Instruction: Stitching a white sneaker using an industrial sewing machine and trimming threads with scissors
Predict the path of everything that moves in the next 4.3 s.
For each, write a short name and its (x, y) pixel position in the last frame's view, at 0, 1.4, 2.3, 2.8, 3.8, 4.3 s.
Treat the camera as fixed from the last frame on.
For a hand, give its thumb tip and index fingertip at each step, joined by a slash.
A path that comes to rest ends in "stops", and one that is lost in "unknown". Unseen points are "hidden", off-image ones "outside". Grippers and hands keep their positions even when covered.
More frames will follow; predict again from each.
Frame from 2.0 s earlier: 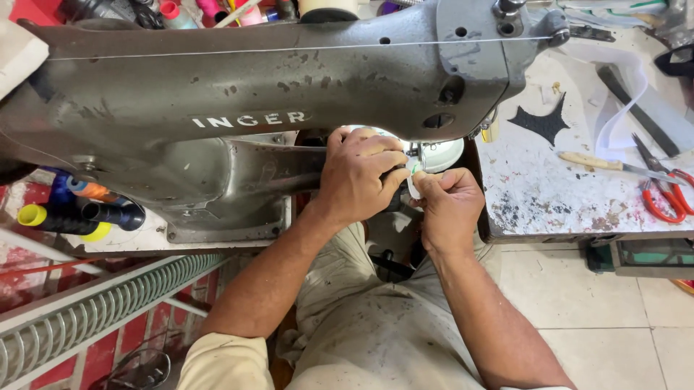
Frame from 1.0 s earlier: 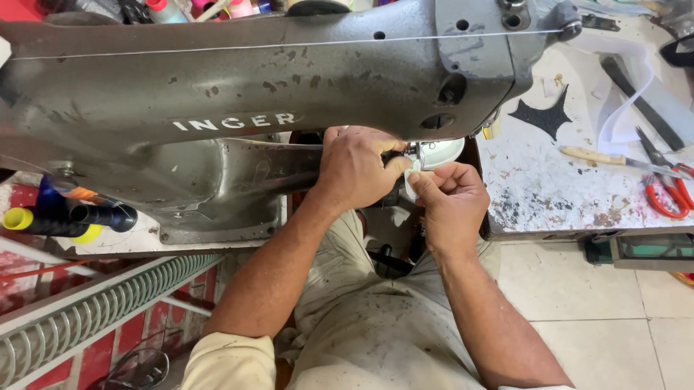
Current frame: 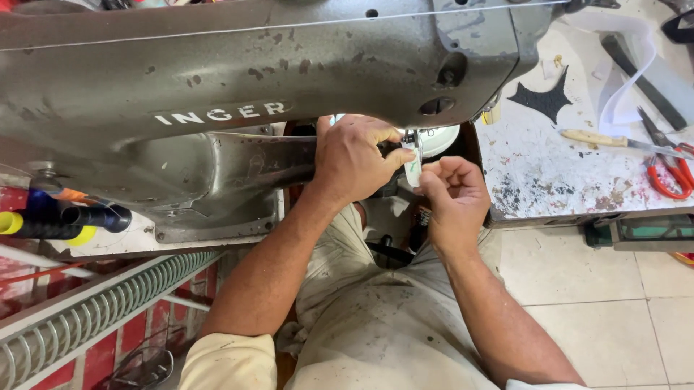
left hand: (410, 152)/(401, 141) (405, 148)/(401, 138) (398, 145)/(399, 135) (398, 147)/(393, 140) (398, 147)/(404, 143) (407, 149)/(405, 138)
right hand: (423, 174)/(444, 164) (408, 174)/(405, 189) (403, 175)/(401, 186) stops

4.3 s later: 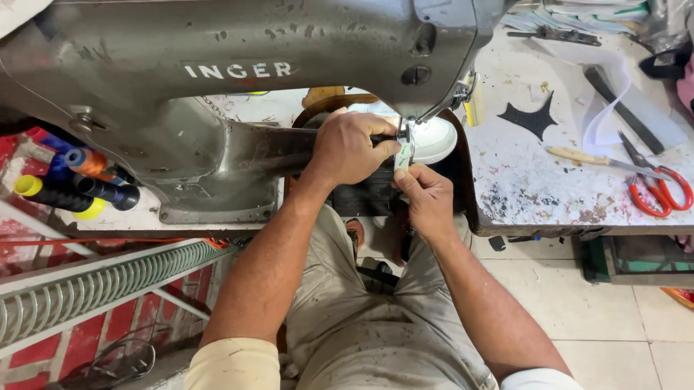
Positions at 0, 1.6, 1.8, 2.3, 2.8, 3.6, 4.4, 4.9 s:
white sneaker with green accents: (418, 134) (412, 137) (413, 139) (411, 137) (408, 135) (410, 133) (408, 129) (389, 123)
right hand: (395, 171)/(396, 182) (397, 173)/(396, 185) (399, 172)/(398, 184) (397, 171)/(397, 183) (399, 169)/(400, 183) (419, 190)/(420, 189) (426, 184)/(431, 180) (426, 130)/(418, 125)

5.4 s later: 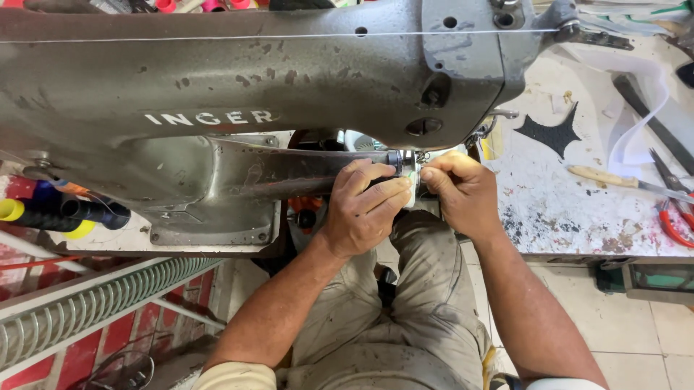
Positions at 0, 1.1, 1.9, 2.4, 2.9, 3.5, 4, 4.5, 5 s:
white sneaker with green accents: (396, 149) (392, 149) (393, 152) (399, 154) (409, 161) (415, 160) stops
right hand: (422, 166)/(423, 168) (418, 169)/(420, 174) (408, 159)/(431, 156) (405, 145)/(422, 147) (413, 156)/(436, 125) (421, 169)/(432, 139) (431, 171)/(430, 160) (460, 163)/(462, 163) (469, 167)/(470, 167)

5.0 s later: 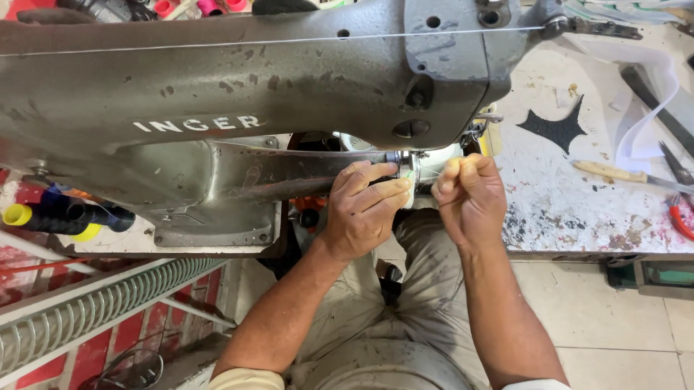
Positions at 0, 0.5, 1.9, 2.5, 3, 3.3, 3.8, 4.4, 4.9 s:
left hand: (403, 192)/(408, 199) (400, 194)/(409, 200) (403, 188)/(407, 185) (399, 186)/(406, 191) (397, 182)/(407, 188) (398, 180)/(407, 186) (406, 179)/(405, 182) (406, 174)/(391, 159) (408, 170)/(392, 158)
right hand: (470, 167)/(471, 167) (463, 185)/(459, 180) (423, 197)/(433, 183) (450, 191)/(455, 188) (449, 191)/(456, 187) (448, 192)/(455, 187) (446, 195)/(452, 191) (443, 198)/(448, 194) (439, 200)/(446, 195)

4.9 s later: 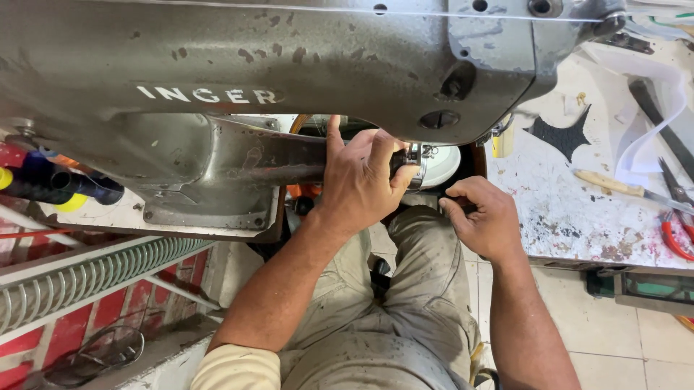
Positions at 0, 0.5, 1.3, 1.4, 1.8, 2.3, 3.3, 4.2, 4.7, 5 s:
white sneaker with green accents: (425, 160) (426, 165) (418, 161) (418, 162) (417, 161) (415, 163) (365, 178) (379, 145) (333, 129) (367, 140)
left hand: (414, 164)/(399, 150) (401, 165)/(380, 162) (404, 164)/(394, 154) (404, 163)/(398, 152) (402, 161)/(400, 149) (405, 159)/(398, 148) (393, 154)/(395, 145) (393, 163)/(393, 163) (396, 162)/(401, 160) (397, 164)/(399, 163)

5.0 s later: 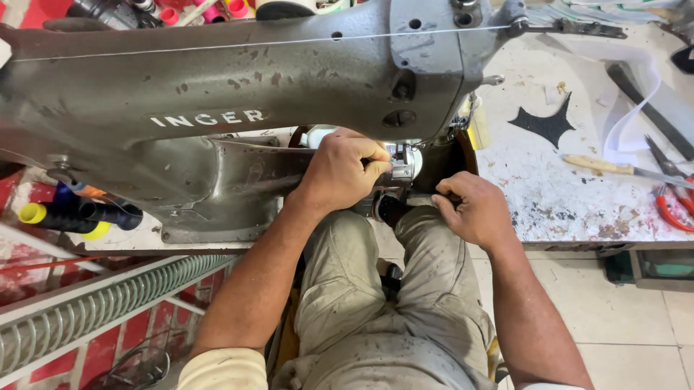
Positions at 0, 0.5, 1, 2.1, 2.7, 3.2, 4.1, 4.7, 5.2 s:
white sneaker with green accents: (358, 146) (337, 139) (340, 138) (341, 137) (344, 137) (351, 144) (336, 212) (397, 178) (396, 175)
left hand: (388, 166)/(390, 165) (388, 161)/(388, 171) (391, 159)/(389, 171) (391, 159)/(388, 172) (380, 163)/(383, 168) (338, 130)/(337, 119) (334, 277)/(335, 259) (396, 176)/(393, 176) (386, 174)/(383, 182)
right hand: (434, 198)/(440, 192) (433, 198)/(439, 191) (434, 198)/(439, 192) (434, 198)/(439, 192) (408, 205)/(406, 202) (363, 193)/(364, 167) (383, 193)/(375, 190) (375, 216)/(372, 212) (362, 224)/(371, 233)

